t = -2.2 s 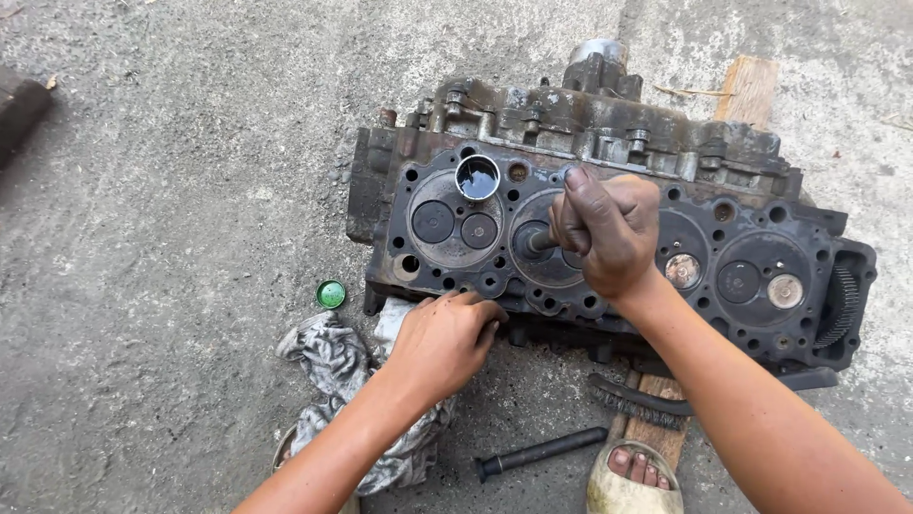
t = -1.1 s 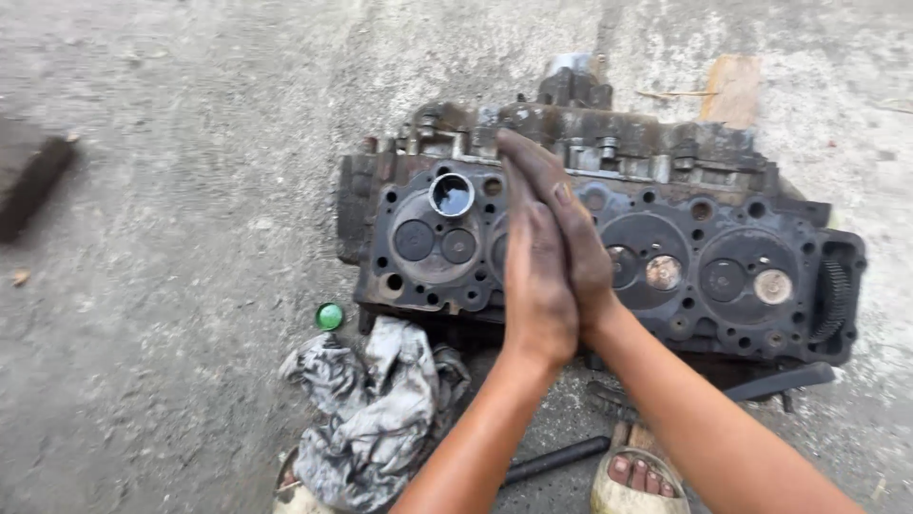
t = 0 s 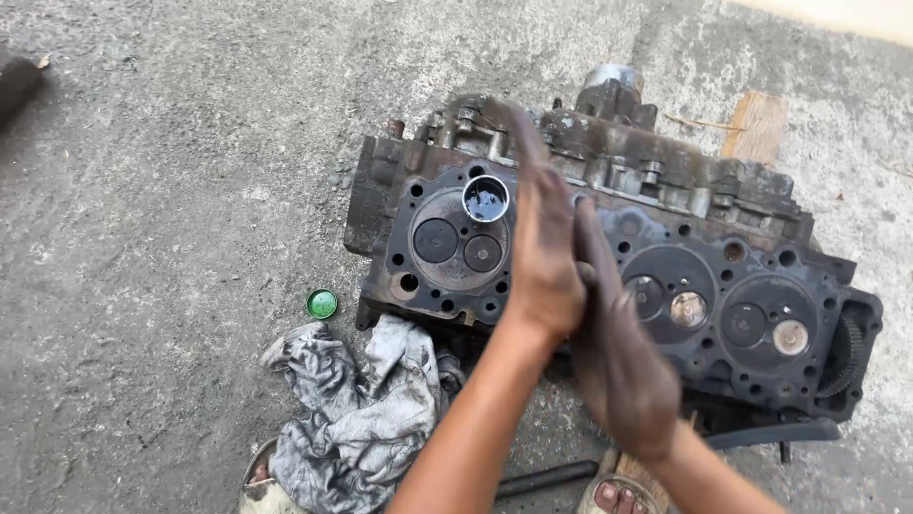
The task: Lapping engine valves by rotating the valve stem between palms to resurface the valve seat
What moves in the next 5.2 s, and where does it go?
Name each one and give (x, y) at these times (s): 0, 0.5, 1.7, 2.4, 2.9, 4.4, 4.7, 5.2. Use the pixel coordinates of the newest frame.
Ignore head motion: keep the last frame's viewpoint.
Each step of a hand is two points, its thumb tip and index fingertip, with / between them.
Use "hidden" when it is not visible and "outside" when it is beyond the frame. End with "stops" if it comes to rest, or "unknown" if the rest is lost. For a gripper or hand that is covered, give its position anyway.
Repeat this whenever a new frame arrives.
black suction-cup valve lapping stick: (583, 273) (606, 267) (531, 485) (553, 389) (644, 434) (720, 368) (745, 301) (595, 262)
stained grey-white rag: (364, 411) (364, 411) (364, 411) (362, 411) (378, 405) (406, 408) (415, 410) (415, 410)
left hand: (543, 176)/(519, 102) (561, 185)/(542, 112) (438, 272)/(444, 255) (407, 344)/(392, 372) (475, 377)/(482, 391) (472, 341)/(478, 327) (470, 325)/(470, 319) (482, 296)/(487, 295)
right hand: (601, 299)/(567, 222) (627, 272)/(573, 239) (509, 428)/(517, 401) (547, 396)/(551, 379) (635, 423)/(634, 448) (690, 347)/(696, 377) (670, 271)/(693, 317) (559, 225)/(567, 278)

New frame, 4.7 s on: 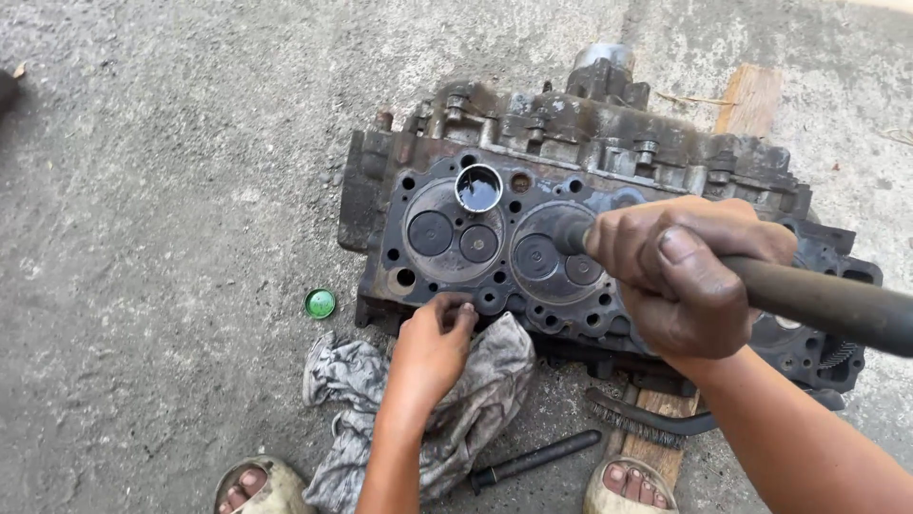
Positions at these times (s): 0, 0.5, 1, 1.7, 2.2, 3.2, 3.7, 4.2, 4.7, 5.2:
black suction-cup valve lapping stick: (742, 278) (591, 245) (591, 256) (569, 249) (572, 255) (603, 248) (614, 251) (586, 248) (557, 245) (610, 237)
left hand: (468, 315)/(468, 309) (478, 285)/(484, 284) (509, 375)/(499, 367) (529, 229)/(510, 180) (557, 197)/(544, 129) (613, 240)/(578, 162) (623, 276)/(592, 187) (590, 220)/(565, 136) (525, 189)/(507, 117) (631, 262)/(609, 162)
right hand: (665, 251)/(689, 297) (552, 209)/(562, 262) (561, 225)/(564, 264) (605, 245)/(545, 168) (594, 225)/(563, 152) (604, 171)/(587, 100) (652, 158)/(617, 89) (631, 196)/(588, 126) (584, 245)/(560, 168) (633, 176)/(591, 142)

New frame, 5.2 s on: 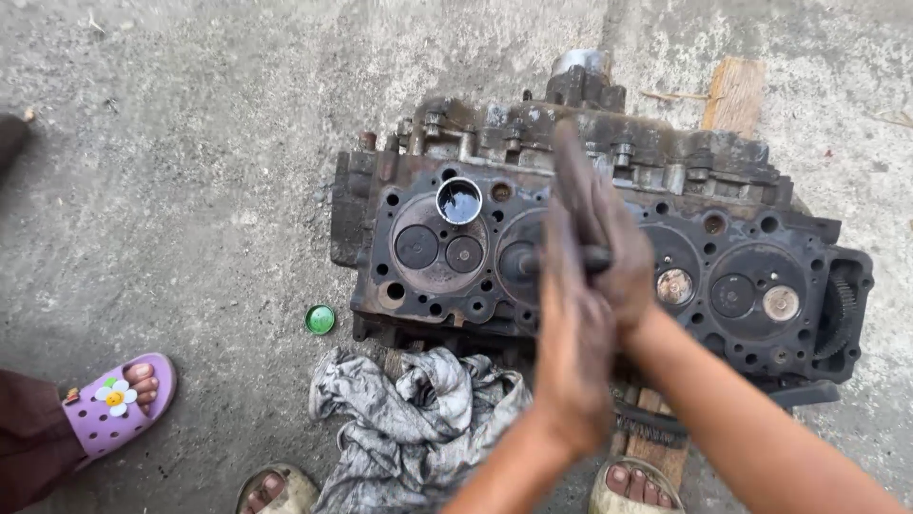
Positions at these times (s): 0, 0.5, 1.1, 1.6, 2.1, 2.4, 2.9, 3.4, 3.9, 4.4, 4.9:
black suction-cup valve lapping stick: (585, 258) (543, 286) (548, 268) (544, 269) (515, 289) (534, 290) (561, 291) (586, 292) (529, 296) (541, 286) (553, 276)
left hand: (587, 293)/(572, 188) (513, 289)/(506, 254) (498, 271)/(514, 252) (501, 278)/(514, 257) (479, 218)/(461, 139) (576, 275)/(549, 187) (488, 244)/(468, 160) (594, 317)/(563, 228) (510, 254)/(506, 179) (540, 242)/(532, 166) (551, 271)/(532, 217)
right hand: (608, 193)/(568, 161) (583, 315)/(521, 273) (569, 287)/(542, 255) (558, 299)/(536, 253) (564, 315)/(522, 232) (579, 255)/(541, 185) (534, 280)/(512, 211) (593, 229)/(566, 166) (567, 230)/(536, 172) (566, 253)/(540, 177) (555, 198)/(542, 145)

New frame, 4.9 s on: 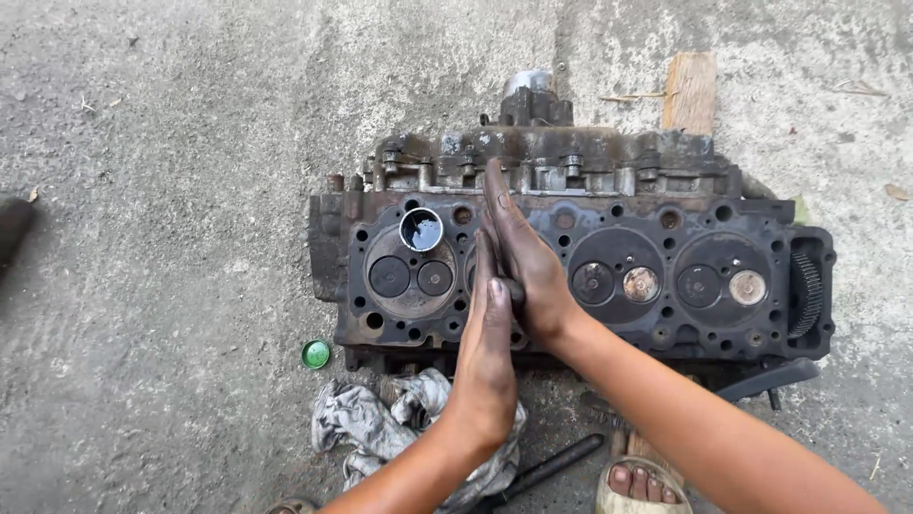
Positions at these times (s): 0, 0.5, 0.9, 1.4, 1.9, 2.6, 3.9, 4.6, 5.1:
black suction-cup valve lapping stick: (509, 290) (479, 280) (472, 314) (496, 303) (518, 293) (511, 282) (488, 291) (517, 283) (539, 278)
left hand: (496, 288)/(486, 235) (444, 229)/(440, 168) (418, 248)/(419, 183) (505, 315)/(482, 224) (496, 318)/(500, 236) (483, 296)/(482, 281) (532, 309)/(511, 213) (503, 287)/(491, 190) (482, 242)/(469, 167)
right hand: (499, 216)/(486, 165) (520, 210)/(491, 155) (482, 326)/(463, 248) (499, 239)/(474, 175) (534, 204)/(469, 172) (484, 297)/(470, 281) (518, 235)/(507, 164) (497, 264)/(469, 175) (517, 281)/(504, 214)

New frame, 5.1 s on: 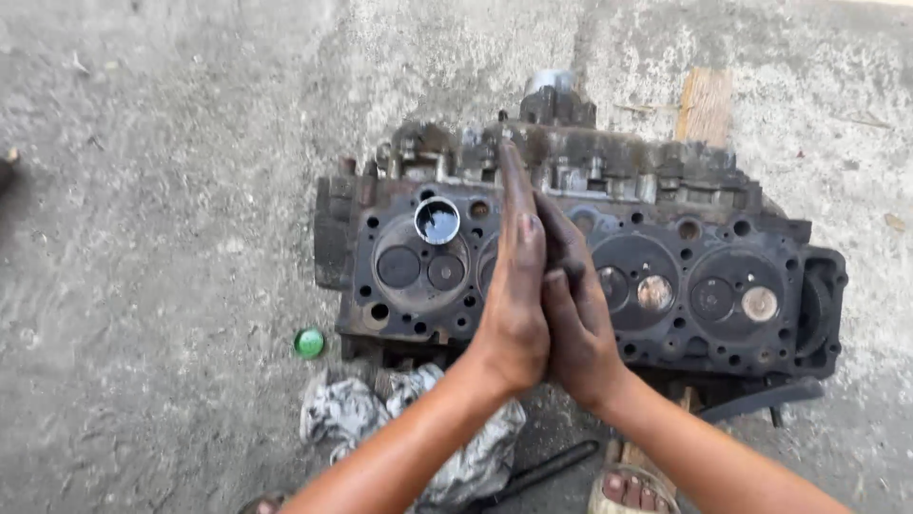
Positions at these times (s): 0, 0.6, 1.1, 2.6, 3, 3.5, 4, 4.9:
black suction-cup valve lapping stick: (568, 270) (613, 269) (565, 264) (516, 287) (513, 290) (526, 283) (520, 281) (525, 301)
left hand: (530, 226)/(512, 147) (466, 270)/(480, 239) (496, 279)/(518, 255) (576, 308)/(555, 215) (559, 299)/(547, 223) (488, 276)/(490, 237) (490, 282)/(498, 269) (506, 296)/(510, 257)
right hand: (553, 271)/(540, 200) (602, 263)/(601, 265) (577, 212)/(563, 269) (566, 226)/(549, 154) (584, 214)/(546, 154) (595, 225)/(517, 206) (568, 319)/(516, 281) (579, 331)/(530, 312)

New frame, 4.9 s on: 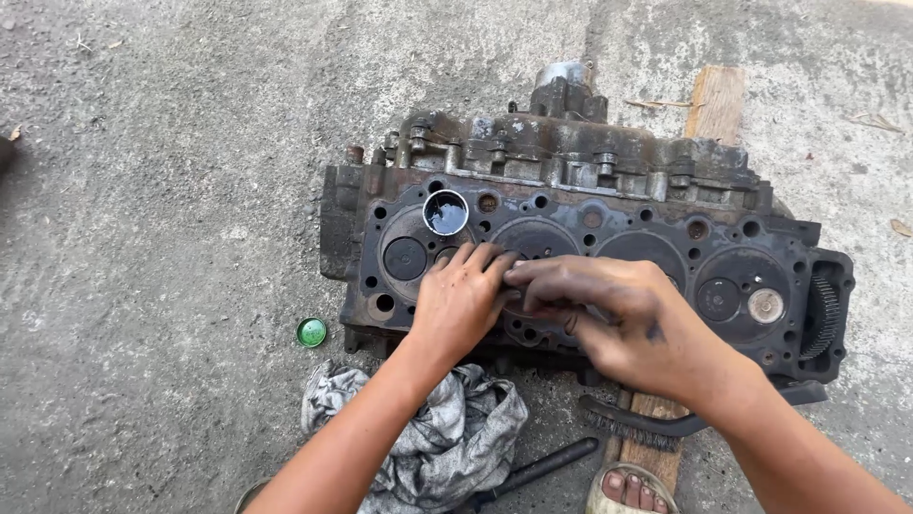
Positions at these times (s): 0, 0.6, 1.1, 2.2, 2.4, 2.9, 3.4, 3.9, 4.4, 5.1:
black suction-cup valve lapping stick: (525, 296) (530, 288) (534, 280) (525, 283) (562, 285) (509, 271) (519, 284) (533, 282) (547, 289) hidden
left hand: (505, 292)/(510, 253) (502, 283)/(499, 269) (500, 238)/(493, 193) (497, 193)/(476, 120) (592, 326)/(545, 219) (480, 206)/(468, 133) (531, 214)/(485, 158) (552, 205)/(495, 150) (530, 218)/(503, 147) (569, 254)/(541, 170)
right hand: (579, 325)/(531, 305) (460, 232)/(473, 200) (583, 151)/(497, 151) (549, 258)/(518, 187) (593, 159)/(570, 107) (553, 288)/(523, 209) (565, 311)/(524, 226) (570, 305)/(550, 224) (592, 214)/(551, 161) (589, 242)/(548, 191)

